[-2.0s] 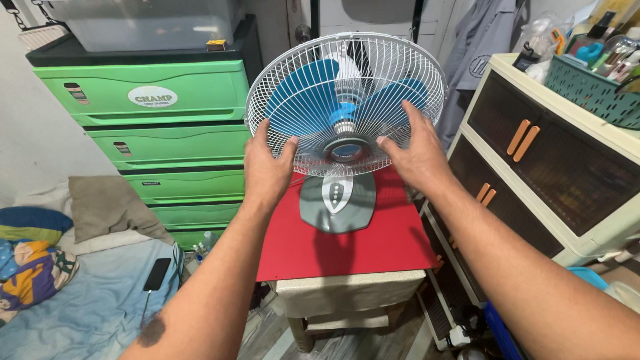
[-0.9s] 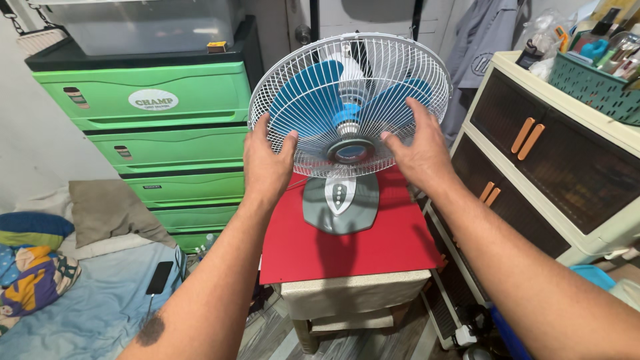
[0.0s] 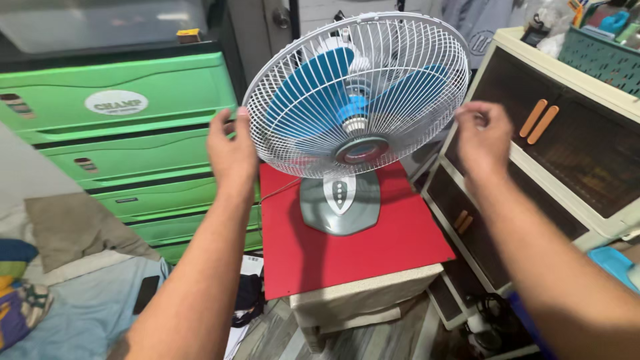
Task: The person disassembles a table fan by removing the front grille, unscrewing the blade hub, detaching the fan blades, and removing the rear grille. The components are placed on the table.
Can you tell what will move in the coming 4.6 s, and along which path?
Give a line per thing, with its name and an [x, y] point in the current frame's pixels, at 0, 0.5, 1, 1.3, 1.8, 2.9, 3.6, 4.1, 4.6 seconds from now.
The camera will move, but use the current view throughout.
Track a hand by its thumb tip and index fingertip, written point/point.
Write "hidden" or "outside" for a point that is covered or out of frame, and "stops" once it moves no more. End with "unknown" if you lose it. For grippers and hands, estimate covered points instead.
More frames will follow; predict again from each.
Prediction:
left hand: [242, 113]/[229, 114] [232, 120]/[242, 130] [227, 113]/[242, 122] [229, 102]/[242, 118] [235, 99]/[245, 115] [233, 99]/[238, 121] [232, 97]/[240, 120] [236, 98]/[243, 120] [231, 112]/[240, 134]
right hand: [458, 113]/[464, 110] [471, 70]/[461, 69] [461, 76]/[457, 77] [460, 71]/[457, 75] [463, 69]/[457, 74] [465, 77]/[461, 78] [481, 51]/[466, 66] [470, 72]/[463, 95] [468, 94]/[463, 106]

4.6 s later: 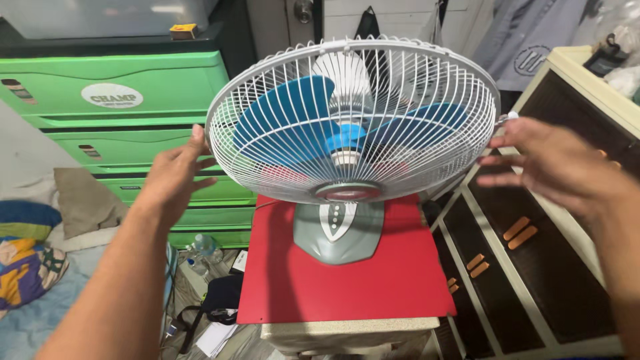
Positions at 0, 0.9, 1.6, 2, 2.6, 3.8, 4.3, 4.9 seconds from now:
white wire front grille: [351, 138] [355, 137] [358, 138] [357, 136] [361, 136] [366, 133] [363, 139] [366, 139]
left hand: [198, 128]/[218, 147] [206, 131]/[218, 137] [192, 88]/[193, 86] [265, 80]/[245, 65] [268, 82]/[257, 73] [268, 77]/[260, 73] [268, 80]/[262, 76] [258, 86]/[252, 79]
right hand: [500, 132]/[492, 142] [463, 149]/[468, 127] [479, 171]/[474, 138] [473, 163]/[453, 161] [436, 168]/[423, 173] [413, 140]/[393, 136] [412, 186]/[404, 187] [406, 155]/[394, 158]

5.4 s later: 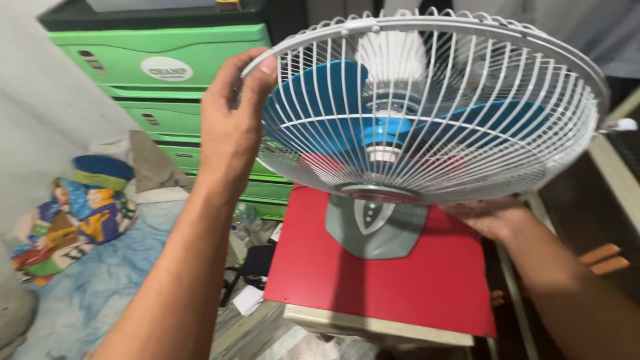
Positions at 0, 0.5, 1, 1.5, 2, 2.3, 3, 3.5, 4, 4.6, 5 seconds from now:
white wire front grille: [405, 128] [397, 121] [384, 122] [383, 131] [380, 141] [385, 140] [378, 124] [372, 122] [353, 146] [360, 244] [340, 276]
left hand: [267, 69]/[270, 59] [202, 153]/[231, 160] [292, 160]/[313, 168] [305, 152]/[334, 151] [313, 140]/[338, 138] [316, 134]/[339, 130] [308, 136]/[328, 138] [316, 143]/[327, 136] [275, 159]/[293, 161] [260, 237]/[272, 239] [228, 272]/[244, 267]
right hand: [470, 173]/[453, 178] [514, 190]/[511, 162] [568, 163]/[541, 137] [612, 151]/[554, 134] outside/[567, 133] outside/[554, 130] [619, 131]/[563, 124] [624, 121]/[553, 124] [598, 130]/[536, 113] [523, 211]/[487, 200] [520, 239]/[471, 250]

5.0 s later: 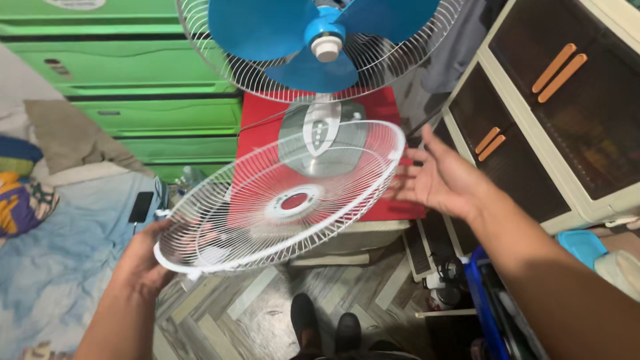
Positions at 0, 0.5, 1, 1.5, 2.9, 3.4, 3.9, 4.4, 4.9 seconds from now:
white wire front grille: [288, 200] [276, 220] [313, 220] [253, 222] [243, 223] [243, 221] [234, 212] [241, 174] [253, 156]
table fan body with grey base: [322, 112] [322, 112] [322, 112] [322, 112] [326, 131] [332, 138] [355, 145] [359, 147] [350, 147]
left hand: [172, 223]/[190, 218] [163, 244]/[174, 236] [226, 246]/[227, 240] [163, 269]/[166, 267] [164, 294]/[161, 289] [159, 295]/[162, 286] [163, 281]/[163, 278] [188, 233]/[185, 230] [217, 205]/[224, 203]
right hand: [428, 131]/[395, 153] [375, 209]/[365, 213] [404, 238]/[396, 228] [327, 212]/[321, 204] [322, 136]/[338, 127] [328, 122]/[342, 103] [341, 119]/[353, 99] [352, 120]/[362, 100] [352, 144]/[358, 126]

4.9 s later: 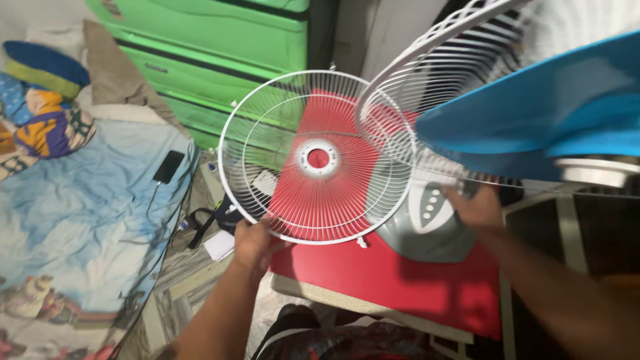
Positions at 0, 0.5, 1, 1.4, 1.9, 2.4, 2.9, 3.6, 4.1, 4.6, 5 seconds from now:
table fan body with grey base: [435, 186] [447, 191] stops
blue fan blades: [570, 125] [570, 125] [570, 125] [570, 125] [570, 125] [570, 125] outside outside outside outside outside
white blade hub cap: [595, 172] [595, 172] [595, 172] [595, 172] [595, 172] [595, 172] outside outside outside outside outside
left hand: [271, 215]/[277, 211] [268, 206]/[268, 229] [264, 212]/[258, 229] [330, 166]/[331, 172] [511, 185]/[507, 184] [573, 173]/[550, 177] [606, 131]/[547, 141] [618, 131]/[581, 156] [630, 121]/[603, 160] [627, 126]/[593, 149] [629, 128]/[596, 158]
right hand: [445, 190]/[458, 168] [488, 257]/[505, 250] [508, 259]/[504, 255] [603, 234]/[582, 223] outside outside/[639, 183] outside/[593, 169] [604, 168]/[569, 167] [620, 171]/[577, 164] [603, 163]/[568, 163] [600, 164]/[567, 175]

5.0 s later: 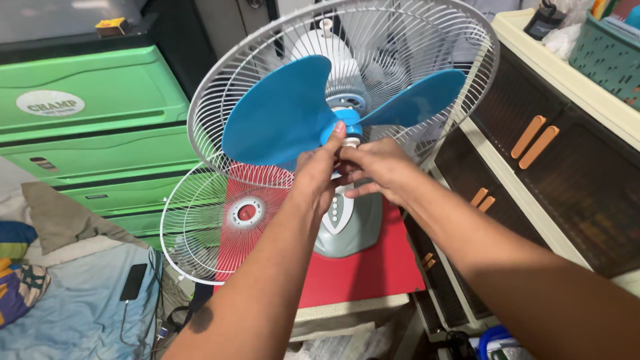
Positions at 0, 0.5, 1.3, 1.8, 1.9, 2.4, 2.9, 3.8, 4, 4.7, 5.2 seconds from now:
left hand: [341, 126]/[351, 146] [339, 127]/[349, 144] [330, 129]/[342, 146] [321, 123]/[343, 139] [323, 120]/[343, 138] [325, 120]/[342, 134] [326, 122]/[344, 135] [333, 128]/[345, 159] [334, 130]/[348, 159] [331, 110]/[354, 130] [323, 113]/[357, 126]
right hand: [342, 150]/[339, 163] [341, 151]/[339, 161] [337, 150]/[330, 159] [346, 142]/[333, 152] [354, 137]/[335, 150] [332, 147]/[335, 158] [333, 144]/[336, 158] [346, 141]/[338, 157] [348, 140]/[341, 157] [342, 134]/[347, 157] [371, 124]/[340, 151]

